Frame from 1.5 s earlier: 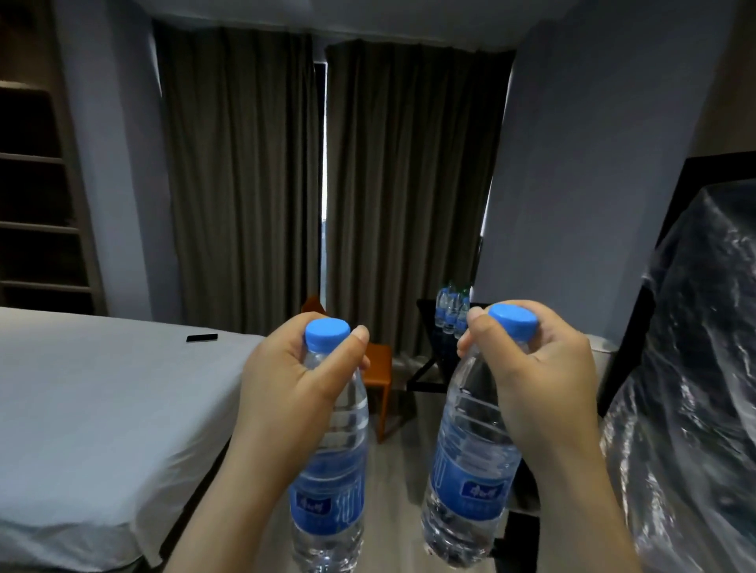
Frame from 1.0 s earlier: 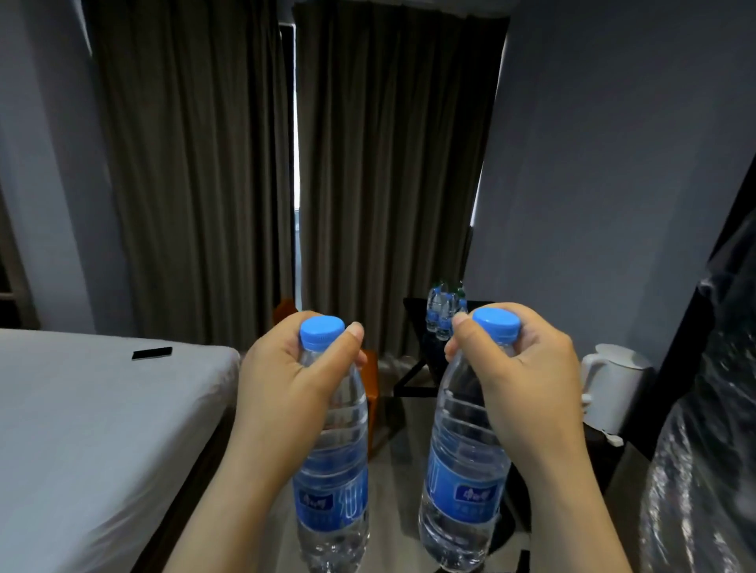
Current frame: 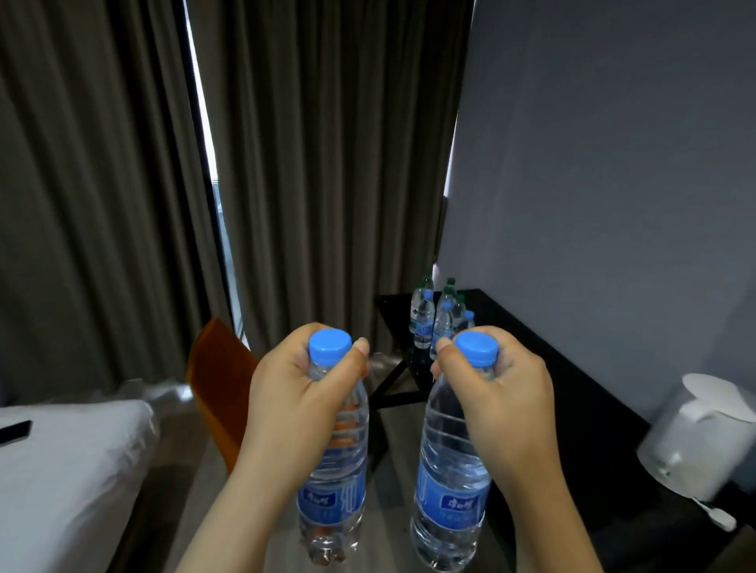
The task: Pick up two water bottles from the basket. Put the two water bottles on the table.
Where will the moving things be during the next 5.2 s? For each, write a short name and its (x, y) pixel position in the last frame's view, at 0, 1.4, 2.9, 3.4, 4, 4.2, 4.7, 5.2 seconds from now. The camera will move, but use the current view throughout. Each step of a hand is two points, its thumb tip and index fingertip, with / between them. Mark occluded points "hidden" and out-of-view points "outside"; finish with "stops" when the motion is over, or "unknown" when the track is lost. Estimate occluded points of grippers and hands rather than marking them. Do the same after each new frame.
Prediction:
blue-capped water bottle: (333, 455) (395, 294) (437, 326) (438, 325) (439, 323) (439, 325) (439, 325) hidden
blue-capped water bottle: (455, 458) (440, 312) (466, 342) (461, 346) (462, 350) (462, 350) (462, 350) hidden
left hand: (365, 335)/(353, 362) (414, 272)/(408, 278) (445, 321)/(446, 319) (447, 320)/(447, 318) (448, 319)/(446, 318) (450, 313)/(454, 310) (458, 340)/(474, 340) (453, 430)/(481, 442)
right hand: (440, 339)/(443, 363) (445, 274)/(446, 280) (468, 320)/(471, 315) (463, 326)/(465, 322) (461, 337)/(482, 332) (462, 350)/(478, 350) (451, 378)/(470, 384) (424, 471)/(462, 503)

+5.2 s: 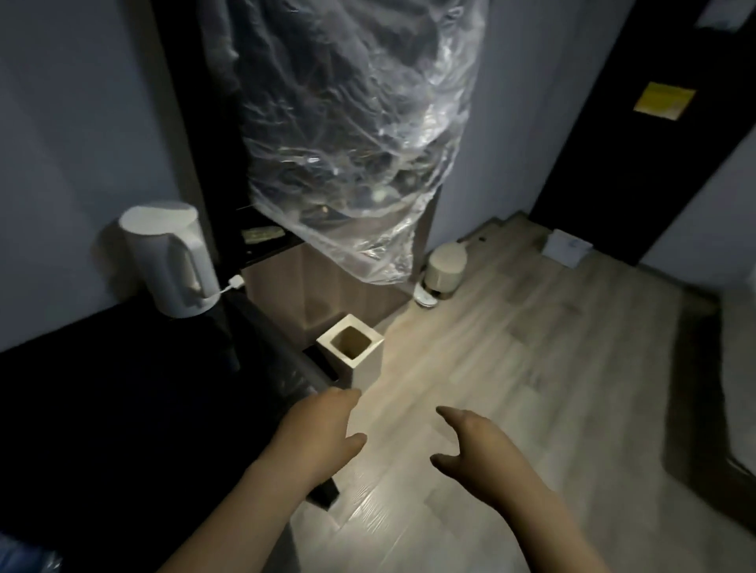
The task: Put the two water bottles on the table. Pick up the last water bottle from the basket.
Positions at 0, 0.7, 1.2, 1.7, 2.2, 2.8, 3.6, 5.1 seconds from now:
left hand: (371, 427)/(363, 393) (519, 313)/(519, 292) (555, 252)/(559, 241) (607, 214)/(604, 207) (605, 183)/(603, 180) (611, 163)/(611, 161) (619, 151)/(618, 150) (596, 175)/(591, 178)
right hand: (431, 450)/(434, 398) (571, 341)/(578, 319) (600, 273)/(609, 261) (646, 229)/(652, 220) (636, 195)/(643, 189) (634, 174)/(638, 170) (637, 160)/(641, 158) (613, 184)/(613, 186)

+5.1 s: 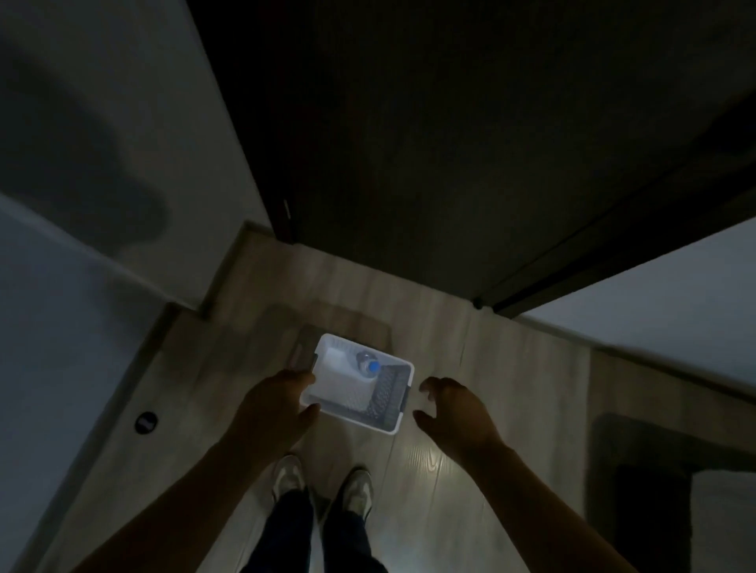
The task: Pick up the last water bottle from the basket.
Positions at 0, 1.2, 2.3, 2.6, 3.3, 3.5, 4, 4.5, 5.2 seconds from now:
blue-capped water bottle: (369, 364) (367, 364) (343, 350) (252, 413) hidden hidden hidden hidden hidden
left hand: (324, 399)/(316, 388) (314, 378)/(312, 367) (263, 404)/(254, 381) outside/(85, 528) unknown
right hand: (412, 411)/(417, 385) (368, 366)/(373, 358) (335, 364)/(336, 323) (209, 475)/(181, 404) unknown

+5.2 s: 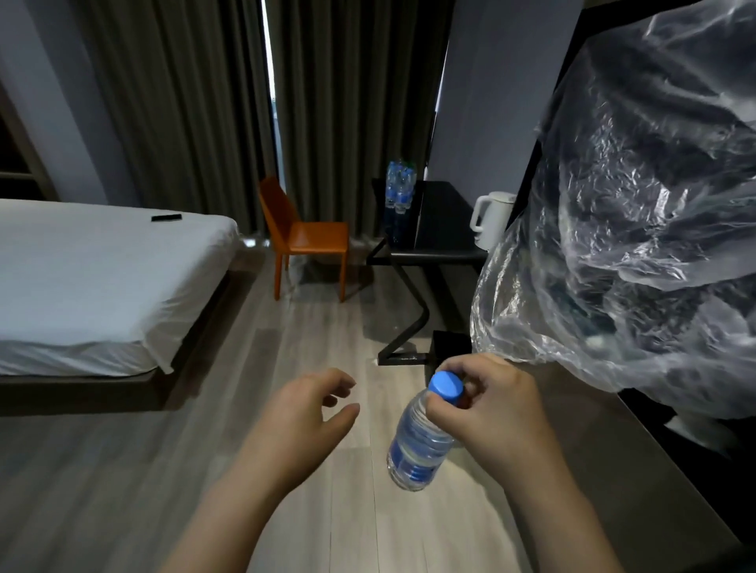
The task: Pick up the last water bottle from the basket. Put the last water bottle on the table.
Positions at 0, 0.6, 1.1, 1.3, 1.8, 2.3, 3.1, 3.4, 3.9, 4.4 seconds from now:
blue-capped water bottle: (423, 435) (384, 232) (356, 195) (341, 180) (340, 170) (356, 155) (359, 159) (371, 163) (390, 175) (393, 182)
left hand: (361, 398)/(362, 374) (350, 238)/(350, 228) (331, 201)/(332, 195) (323, 185)/(326, 181) (328, 173)/(331, 169) (341, 164)/(345, 161) (349, 163)/(352, 162) (357, 166)/(360, 165) (374, 172)/(377, 173) (379, 175)/(383, 176)
right hand: (432, 402)/(434, 382) (388, 229)/(389, 219) (361, 195)/(363, 188) (349, 185)/(350, 178) (347, 175)/(349, 169) (363, 161)/(364, 158) (366, 166)/(367, 162) (377, 171)/(378, 167) (392, 182)/(395, 179) (394, 187)/(397, 185)

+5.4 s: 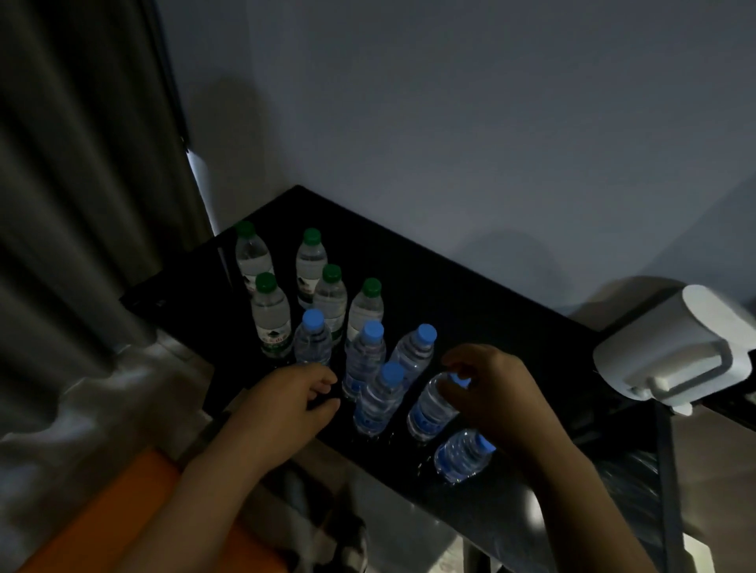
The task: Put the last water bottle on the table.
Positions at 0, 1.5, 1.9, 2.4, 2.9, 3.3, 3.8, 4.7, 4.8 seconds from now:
green-capped water bottle: (254, 259) (254, 259) (254, 259) (256, 255) (252, 243) (260, 198) (289, 174) (316, 164) (316, 165)
green-capped water bottle: (311, 263) (311, 263) (311, 263) (306, 261) (310, 252) (316, 218) (318, 204) (330, 204) (332, 204)
left hand: (340, 396)/(340, 373) (258, 213)/(262, 200) (261, 225)/(269, 213) (256, 244)/(258, 234) (251, 226)/(256, 211) (259, 176)/(267, 173) (292, 153)/(294, 149) (324, 144)/(318, 141) (323, 144)/(318, 142)
right hand: (439, 379)/(433, 355) (315, 225)/(320, 222) (305, 233)/(312, 223) (302, 241)/(310, 233) (310, 229)/(316, 224) (317, 194)/(324, 191) (320, 176)/(324, 175) (330, 177)/(336, 176) (332, 176)/(337, 176)

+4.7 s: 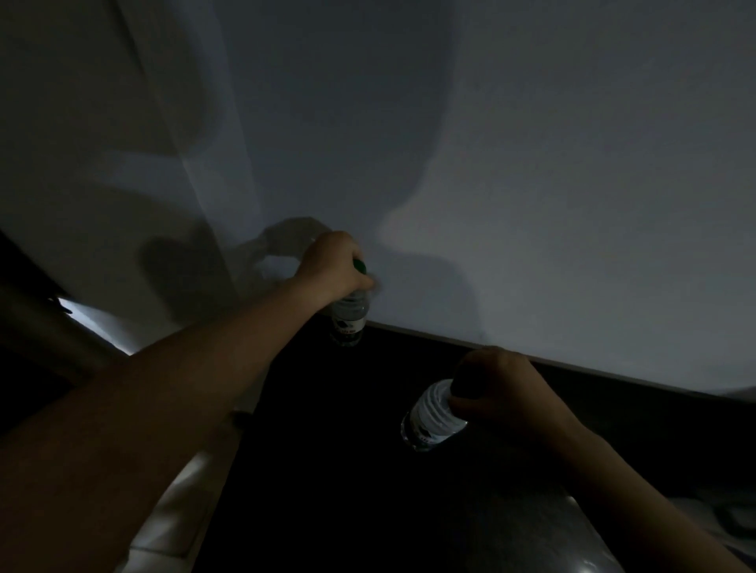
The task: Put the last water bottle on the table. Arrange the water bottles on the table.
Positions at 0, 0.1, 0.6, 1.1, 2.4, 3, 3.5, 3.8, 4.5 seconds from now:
green-capped water bottle: (436, 413) (436, 410) (429, 377) (410, 325) (395, 317) stops
left hand: (370, 284)/(355, 279) (368, 283)/(354, 280) (356, 281)/(342, 275) (352, 281)/(341, 278) (359, 282)/(342, 269) (400, 391)/(390, 363) outside/(575, 547) outside outside
right hand: (451, 396)/(457, 386) (453, 391)/(458, 383) (444, 355)/(447, 342) (418, 297)/(425, 288) (404, 303)/(421, 267) (493, 420)/(494, 390) outside outside outside

